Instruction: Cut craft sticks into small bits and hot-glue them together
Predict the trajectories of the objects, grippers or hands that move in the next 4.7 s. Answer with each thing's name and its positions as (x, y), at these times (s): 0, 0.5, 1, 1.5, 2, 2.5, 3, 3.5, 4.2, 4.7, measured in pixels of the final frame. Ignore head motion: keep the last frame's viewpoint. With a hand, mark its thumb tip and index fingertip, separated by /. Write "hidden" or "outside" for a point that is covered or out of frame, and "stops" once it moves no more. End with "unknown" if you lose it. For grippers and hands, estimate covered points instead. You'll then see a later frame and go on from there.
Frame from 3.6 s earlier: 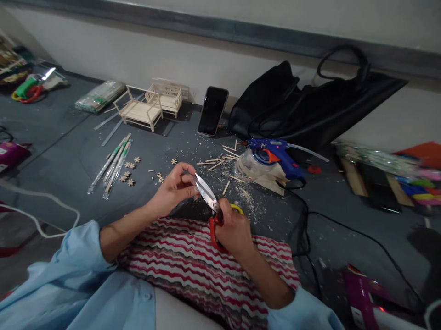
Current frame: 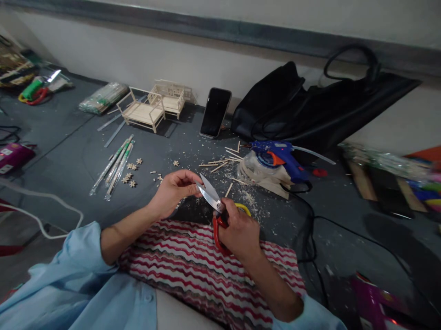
left hand: (203, 186)/(200, 182) (202, 188)/(199, 179) (203, 189)/(192, 175) (204, 190)/(192, 176) (203, 183)/(192, 174) (202, 185)/(195, 176) (204, 191)/(197, 178) (203, 187)/(197, 176) (202, 186)/(197, 169) (200, 188)/(199, 166)
right hand: (220, 213)/(220, 202) (220, 213)/(221, 203) (221, 214)/(221, 203) (223, 219)/(219, 211) (223, 210)/(222, 203) (221, 211)/(221, 201) (221, 217)/(220, 208) stops

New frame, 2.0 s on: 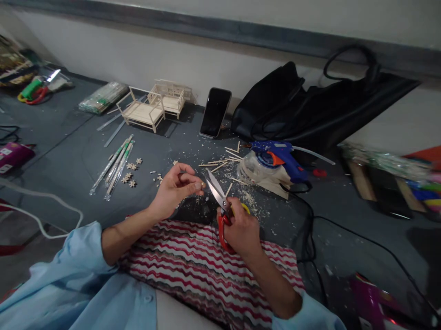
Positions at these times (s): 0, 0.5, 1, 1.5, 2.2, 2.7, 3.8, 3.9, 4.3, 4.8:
small wooden stick bit: (203, 185) (196, 187) (195, 190) (202, 191) (197, 186) (196, 187) (195, 187) (195, 187) (200, 188) hidden
left hand: (203, 183)/(192, 173) (202, 185)/(195, 176) (204, 191)/(197, 178) (203, 187)/(197, 175) (202, 186)/(197, 169) (200, 188)/(199, 166) (201, 190)/(199, 164) (200, 190)/(198, 163) (199, 190)/(200, 165) (159, 177)/(163, 180)

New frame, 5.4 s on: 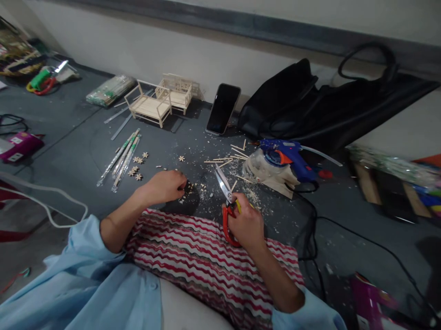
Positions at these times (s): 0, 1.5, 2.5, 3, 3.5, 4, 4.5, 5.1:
scissors with red and yellow handles: (229, 197) (231, 198) (224, 204) (223, 205) (223, 207) (231, 202) (224, 204) (224, 204)
left hand: (181, 189)/(180, 189) (200, 186)/(200, 188) (210, 187)/(207, 181) (212, 190)/(200, 179) (213, 191)/(198, 179) (210, 181)/(200, 175) (211, 185)/(203, 179) (213, 188)/(203, 180)
right hand: (226, 206)/(228, 200) (223, 203)/(228, 196) (217, 208)/(222, 197) (225, 214)/(222, 198) (226, 217)/(222, 208) (230, 210)/(229, 200) (225, 212)/(224, 198) (224, 213)/(224, 201)

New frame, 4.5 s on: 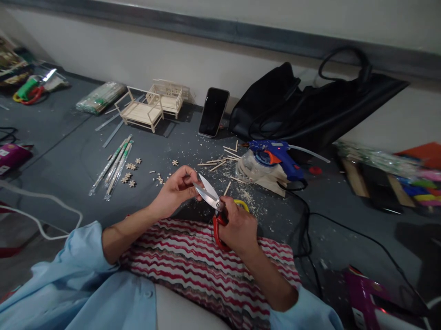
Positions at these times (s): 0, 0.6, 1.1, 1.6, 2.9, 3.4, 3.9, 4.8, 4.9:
left hand: (203, 188)/(195, 182) (205, 191)/(196, 183) (205, 191)/(196, 183) (205, 192)/(195, 185) (200, 192)/(196, 181) (201, 192)/(196, 181) (193, 181)/(193, 180) (166, 196)/(168, 197) (166, 196)/(168, 200)
right hand: (220, 213)/(219, 200) (219, 215)/(218, 202) (219, 218)/(217, 205) (219, 218)/(218, 211) (219, 222)/(215, 212) (219, 222)/(215, 216) (221, 212)/(222, 207) (219, 213)/(217, 203) (220, 213)/(217, 203)

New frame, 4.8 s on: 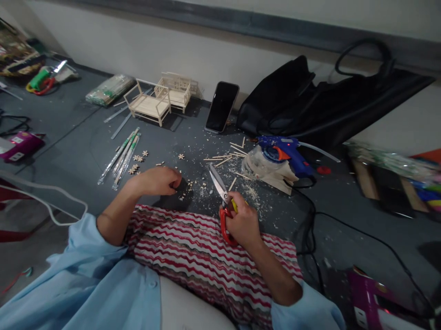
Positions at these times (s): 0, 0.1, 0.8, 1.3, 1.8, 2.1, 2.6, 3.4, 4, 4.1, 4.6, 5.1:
left hand: (172, 190)/(174, 191) (172, 189)/(173, 193) (191, 177)/(196, 177) (190, 188)/(196, 188) (205, 182)/(203, 182) (209, 184)/(208, 181) (198, 176)/(203, 177) (204, 180)/(203, 180) (208, 185)/(203, 176) (208, 184)/(202, 175) (208, 185)/(199, 174) (206, 176)/(206, 173)
right hand: (224, 208)/(222, 199) (224, 209)/(222, 198) (225, 199)/(230, 196) (224, 200)/(229, 194) (224, 200)/(229, 194) (224, 200)/(229, 195) (223, 200)/(228, 194) (221, 202)/(226, 196) (214, 209)/(218, 199) (214, 209)/(217, 199) (218, 211)/(219, 208) (219, 203)/(225, 200)

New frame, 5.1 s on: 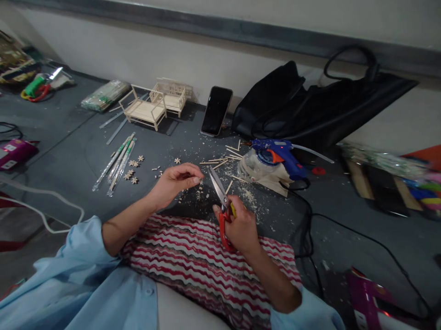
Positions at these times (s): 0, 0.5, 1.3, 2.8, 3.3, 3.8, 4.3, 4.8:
left hand: (201, 180)/(201, 177) (199, 177)/(198, 174) (201, 183)/(195, 175) (205, 184)/(194, 174) stops

